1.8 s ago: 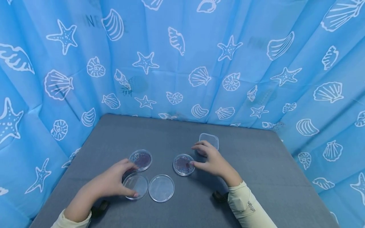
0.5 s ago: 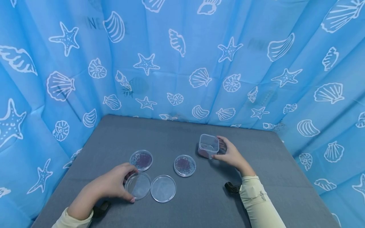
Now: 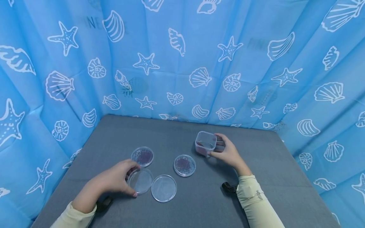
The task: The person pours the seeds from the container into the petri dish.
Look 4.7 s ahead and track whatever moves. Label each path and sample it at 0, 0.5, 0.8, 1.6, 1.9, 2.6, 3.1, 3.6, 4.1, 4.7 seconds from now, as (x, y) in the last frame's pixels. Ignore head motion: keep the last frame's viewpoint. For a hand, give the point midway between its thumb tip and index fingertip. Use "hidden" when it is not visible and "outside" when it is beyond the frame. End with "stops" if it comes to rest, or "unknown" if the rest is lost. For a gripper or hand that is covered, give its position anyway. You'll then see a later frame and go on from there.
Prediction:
clear square plastic seed container: (205, 144) (198, 141) (189, 141) (170, 146) (163, 150) (156, 155) (153, 156) (150, 156) stops
clear petri dish base: (140, 181) (142, 175) (143, 172) stops
covered petri dish with seeds: (143, 156) (144, 153) (144, 150) stops
left hand: (143, 182) (145, 177) (145, 173) stops
right hand: (215, 143) (208, 142) (199, 141) (178, 146) (170, 150) (162, 157) (157, 158) (154, 159) stops

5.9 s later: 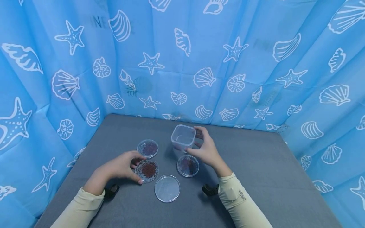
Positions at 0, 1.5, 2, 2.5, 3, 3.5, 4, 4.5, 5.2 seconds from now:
clear square plastic seed container: (184, 138) (209, 147) stops
clear petri dish lid: (167, 189) (167, 189) (167, 189) (167, 189) (167, 189) (167, 186) (171, 176) (175, 172) (180, 171)
right hand: (193, 139) (211, 144) (187, 158) (173, 182) (173, 187) (172, 185) (177, 176) (181, 171) (184, 168)

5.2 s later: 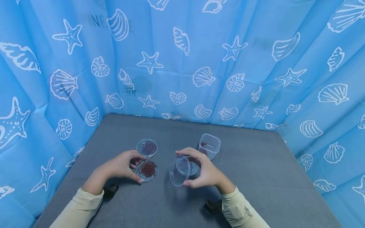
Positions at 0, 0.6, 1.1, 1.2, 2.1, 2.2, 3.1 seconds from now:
clear petri dish lid: (180, 170) (181, 168) (170, 168) (167, 169) (150, 170) (148, 170) (146, 170)
right hand: (183, 168) (180, 164) (173, 171) (171, 173) (152, 175) (151, 175) (147, 175)

